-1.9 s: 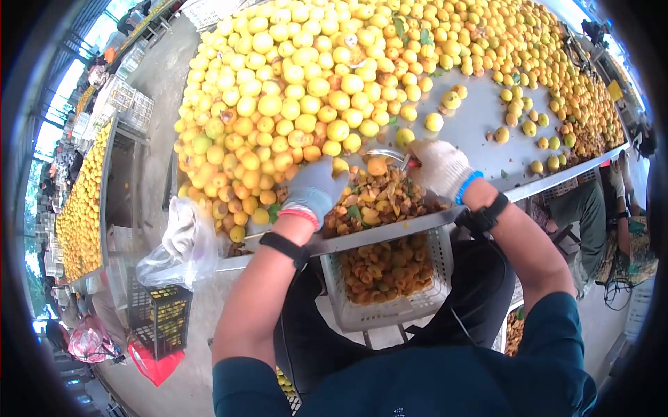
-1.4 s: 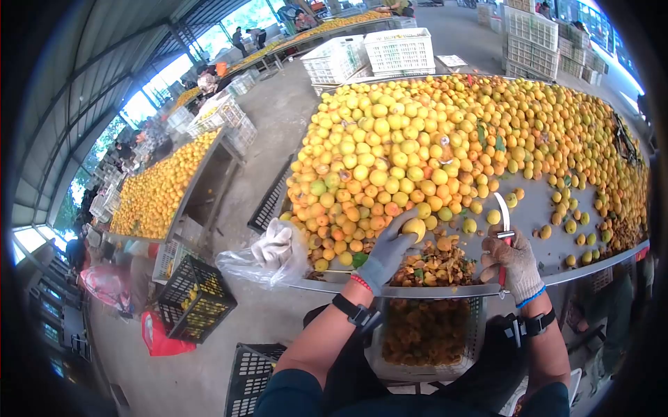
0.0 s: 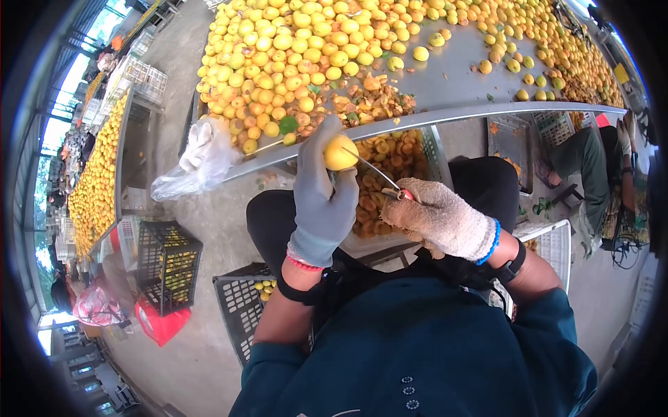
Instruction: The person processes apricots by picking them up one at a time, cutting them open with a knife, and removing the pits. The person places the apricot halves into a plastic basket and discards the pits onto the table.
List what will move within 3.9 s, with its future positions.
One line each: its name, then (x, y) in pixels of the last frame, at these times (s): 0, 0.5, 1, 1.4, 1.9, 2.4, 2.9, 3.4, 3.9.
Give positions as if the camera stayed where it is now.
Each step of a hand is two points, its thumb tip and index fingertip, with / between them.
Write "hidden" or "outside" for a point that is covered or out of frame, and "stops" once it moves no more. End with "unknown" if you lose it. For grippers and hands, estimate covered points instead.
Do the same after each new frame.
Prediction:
curved knife with red handle: (403, 193) (406, 186) (401, 182) (411, 172) (409, 143) (401, 91) (371, 79) (370, 98) (370, 95)
yellow apricot: (340, 153) (361, 146) (380, 139) (396, 133) (390, 120) (386, 81) (356, 66) (359, 73) (358, 75)
left hand: (345, 169)/(334, 124) (360, 163)/(352, 119) (366, 148)/(377, 117) (377, 130)/(395, 111) (371, 113)/(393, 107) (374, 80)/(388, 78) (352, 66)/(364, 65) (342, 69)/(368, 76) (339, 68)/(369, 74)
right hand: (390, 211)/(395, 220) (392, 200)/(394, 210) (384, 195)/(382, 209) (401, 186)/(390, 193) (404, 151)/(396, 174) (402, 99)/(394, 124) (369, 83)/(365, 106) (364, 104)/(361, 121) (366, 100)/(361, 118)

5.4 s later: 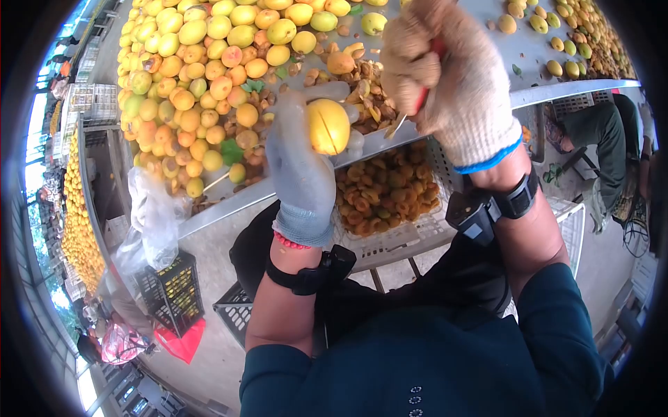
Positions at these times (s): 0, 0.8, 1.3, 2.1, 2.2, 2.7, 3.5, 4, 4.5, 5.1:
curved knife with red handle: (430, 57) (400, 105) (394, 115) hidden hidden hidden (397, 77) (386, 106) (385, 114) (366, 111)
yellow apricot: (327, 127) (372, 155) (367, 155) (370, 143) (367, 144) (348, 137) (319, 123) (353, 135) (357, 135) (343, 123)
left hand: (294, 99)/(338, 96) (361, 142)/(347, 104) (361, 130)/(354, 106) (380, 123)/(382, 141) (378, 124)/(381, 133) (351, 121)/(350, 97) (275, 91)/(326, 82) (320, 95)/(366, 105) (364, 121)/(363, 113) (363, 110)/(347, 92)
right hand: (430, 5)/(410, 25) outside/(395, 29) outside/(390, 44) outside/(412, 32) outside/(419, 30) outside/(369, 44) (397, 19)/(386, 46) outside/(422, 14) outside/(398, 20) outside/(403, 14)

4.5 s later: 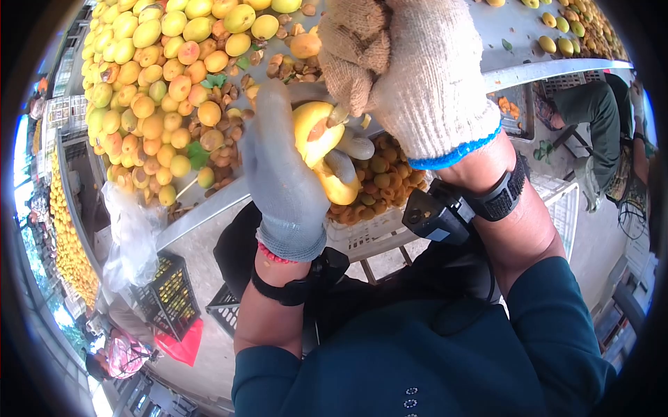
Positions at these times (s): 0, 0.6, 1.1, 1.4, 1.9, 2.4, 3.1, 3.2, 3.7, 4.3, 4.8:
curved knife with red handle: (347, 104) (324, 102) (329, 106) (331, 108) (338, 86) (336, 113) (361, 72) (348, 84) (334, 119) hidden hidden
yellow apricot: (318, 131) (299, 119) (296, 127) (314, 117) (302, 124) (312, 127) (306, 123) (317, 127) (324, 135) (320, 136) (330, 140)
left hand: (326, 114)/(324, 103) (320, 102)/(303, 79) (260, 80)/(268, 79) (282, 75)/(314, 83) (245, 77)/(313, 80) (271, 77)/(338, 100) (279, 89)/(329, 92) (294, 90)/(334, 99) (319, 106)/(334, 98) (315, 109)/(334, 104) (301, 101)/(339, 108)
right hand: outside outside outside/(289, 34) outside/(316, 11) outside outside outside outside (326, 11)/outside outside (300, 10)/(248, 10)

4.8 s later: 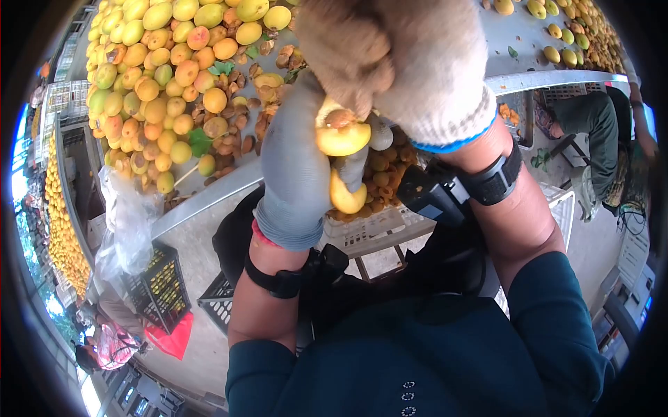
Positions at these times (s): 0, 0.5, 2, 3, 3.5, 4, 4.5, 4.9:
curved knife with red handle: hidden (355, 95) (377, 82) (343, 74) (328, 55) (386, 51) (369, 53) (375, 45)
yellow apricot: (342, 129) (340, 128) (310, 107) (305, 75) (288, 71) (305, 102) (320, 95) (347, 97)
left hand: (318, 89)/(353, 99) (330, 97)/(356, 105) (299, 87)/(309, 65) (278, 77)/(282, 40) (237, 75)/(264, 41) (275, 64)/(344, 91) (288, 66)/(340, 89) (329, 78)/(344, 82)
right hand: outside (348, 45)/(316, 25) outside (300, 111)/(296, 68) (278, 90)/(278, 86) outside outside outside

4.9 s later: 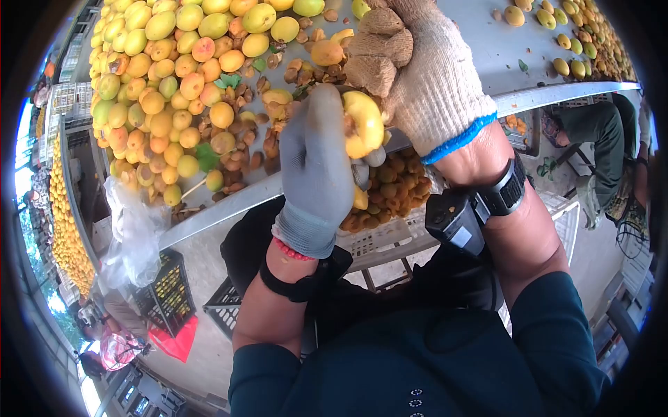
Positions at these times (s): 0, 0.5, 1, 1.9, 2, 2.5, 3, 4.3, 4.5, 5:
curved knife with red handle: (390, 70) (395, 60) (359, 52) (342, 80) (346, 89) (408, 28) hidden (370, 99) (387, 50) hidden
yellow apricot: (360, 124) (353, 121) (292, 116) (320, 137) (323, 143) (310, 126) (358, 124) (369, 126) (372, 121) (345, 100)
left hand: (342, 105)/(356, 106) (304, 84)/(358, 101) (245, 97)/(287, 91) (292, 115)/(294, 107) (298, 113)/(295, 97) (266, 89)/(317, 108) (328, 98)/(348, 111) (352, 111)/(340, 84) (359, 92)/(365, 90) (316, 83)/(308, 69)
right hand: outside/(395, 4) outside (310, 93)/(306, 99) (326, 118)/(315, 93) (317, 117)/(318, 96) (368, 45)/(360, 15) outside outside outside outside

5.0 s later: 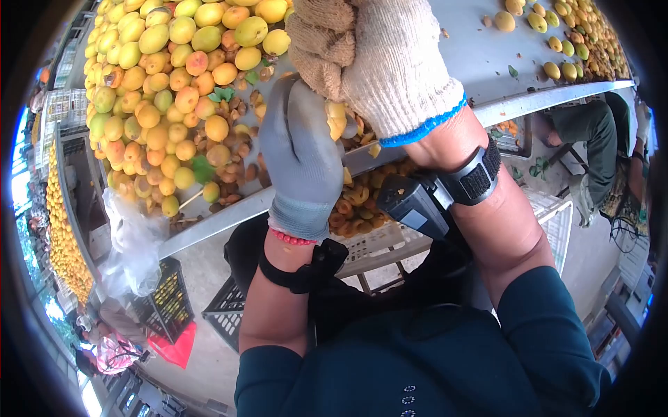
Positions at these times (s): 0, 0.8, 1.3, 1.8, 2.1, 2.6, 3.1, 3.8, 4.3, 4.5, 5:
curved knife with red handle: hidden hidden (321, 66) outside (318, 90) (344, 14) (322, 91) (443, 47) (442, 34) (436, 21) (423, 47)
yellow apricot: (335, 118) (341, 108) (328, 98) (297, 83) (294, 84) (288, 85) (237, 105) hidden hidden hidden hidden
orange apricot: (315, 65) (315, 65) (315, 65) (315, 65) (315, 65) (315, 65) (315, 65) (315, 65) (315, 65) (315, 65) (300, 42)
left hand: (307, 102)/(300, 87) (310, 78)/(322, 83) (294, 58)/(336, 83) (264, 51)/(295, 59) (283, 94)/(278, 68) (255, 60)/(294, 56) (196, 92)/(251, 64) (260, 117)/(270, 105) (294, 112)/(289, 91) (308, 76)/(295, 48) (297, 57)/(294, 19)
right hand: outside outside outside outside (300, 103)/(288, 74) (308, 25)/(307, 40) (290, 143)/(297, 139) (409, 61)/(401, 68) (413, 48)/(406, 61) (404, 34)/(398, 49) (402, 62)/(378, 73)

